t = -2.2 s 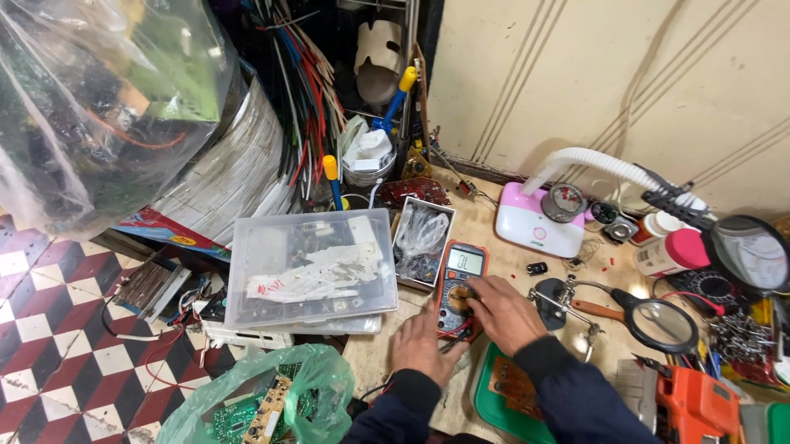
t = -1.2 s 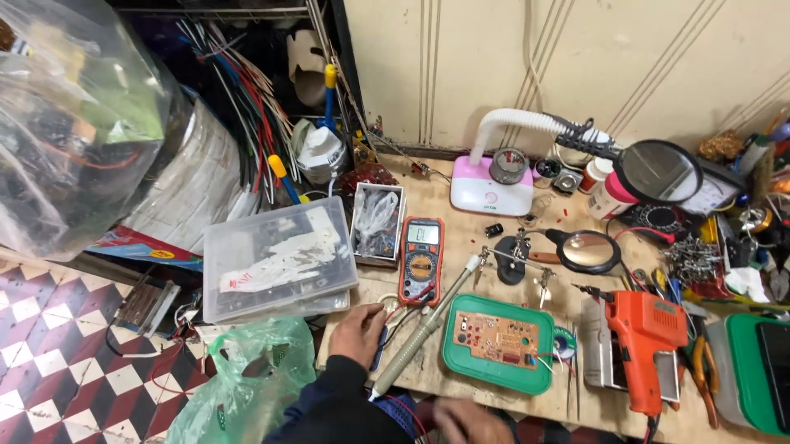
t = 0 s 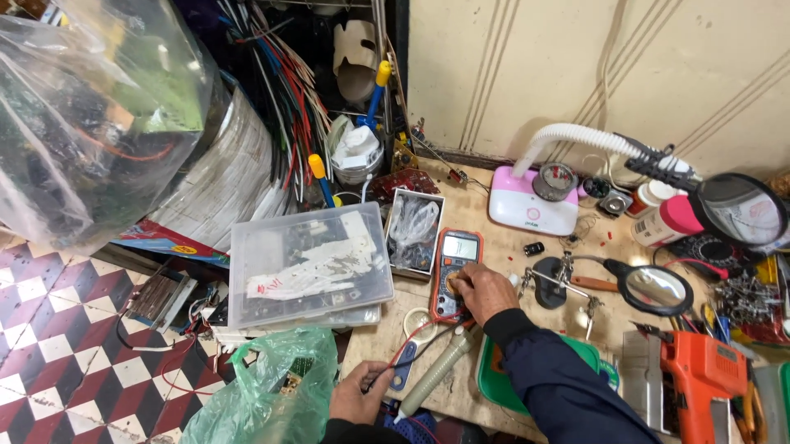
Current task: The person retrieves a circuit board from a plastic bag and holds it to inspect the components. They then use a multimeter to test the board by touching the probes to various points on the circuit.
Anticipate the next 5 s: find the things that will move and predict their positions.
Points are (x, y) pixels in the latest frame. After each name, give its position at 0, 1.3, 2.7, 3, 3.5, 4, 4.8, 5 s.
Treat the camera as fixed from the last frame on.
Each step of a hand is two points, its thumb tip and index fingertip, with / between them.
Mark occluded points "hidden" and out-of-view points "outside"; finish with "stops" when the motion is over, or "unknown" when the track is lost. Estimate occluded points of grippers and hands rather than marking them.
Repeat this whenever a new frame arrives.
red test probe with lead: (446, 413) outside outside outside (521, 411) (530, 418) stops
black test probe with lead: hidden hidden outside outside outside (575, 425) (552, 413) (551, 413)
left hand: (392, 372)/(390, 370) (380, 336)/(381, 328) outside outside (527, 417)/(536, 412) (534, 425)/(520, 389) (531, 418)/(526, 389) (531, 419)/(529, 391)
right hand: (455, 283)/(465, 274) outside outside outside (609, 428)/outside (569, 430)/(561, 410) (552, 418)/(545, 399) (551, 418)/(544, 400)

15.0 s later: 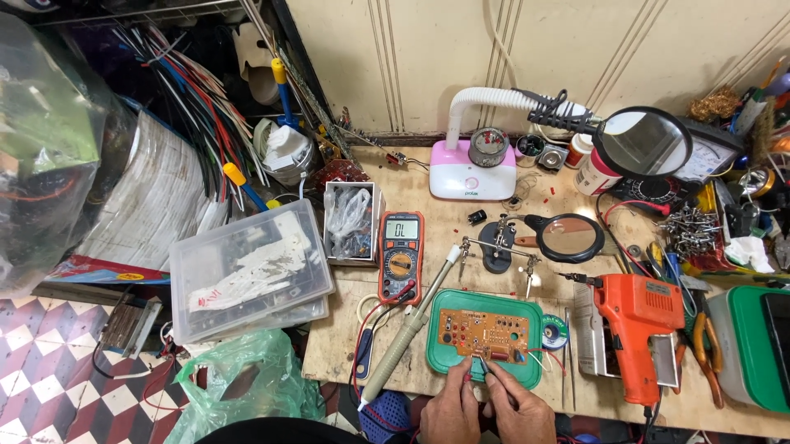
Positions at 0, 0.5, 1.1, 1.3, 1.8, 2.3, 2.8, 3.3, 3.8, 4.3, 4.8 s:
red test probe with lead: (465, 380) (466, 380) (466, 381) (465, 380) (465, 380) (465, 380) (465, 380) (465, 382) (466, 380) (466, 376) (431, 341)
left hand: (469, 385)/(470, 358) (468, 384)/(470, 358) (468, 385)/(470, 358) (468, 384)/(469, 358) (469, 384)/(469, 357) (469, 385)/(470, 358) (470, 385)/(471, 360) (469, 386)/(472, 359) (469, 388)/(471, 360) (469, 386)/(470, 358) (448, 341)/(436, 324)

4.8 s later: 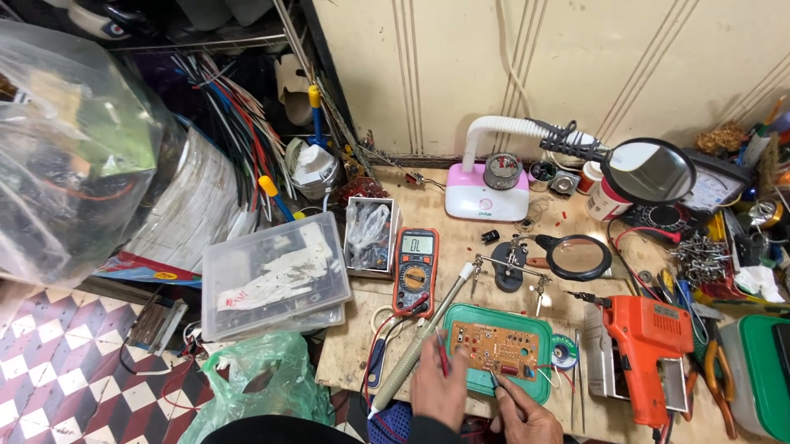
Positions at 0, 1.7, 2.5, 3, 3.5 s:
red test probe with lead: (442, 354) (457, 385) stops
left hand: (459, 352)/(448, 336) (416, 273)/(418, 283) (416, 277)/(412, 284) (453, 359)/(439, 359) (469, 383)/(462, 371)

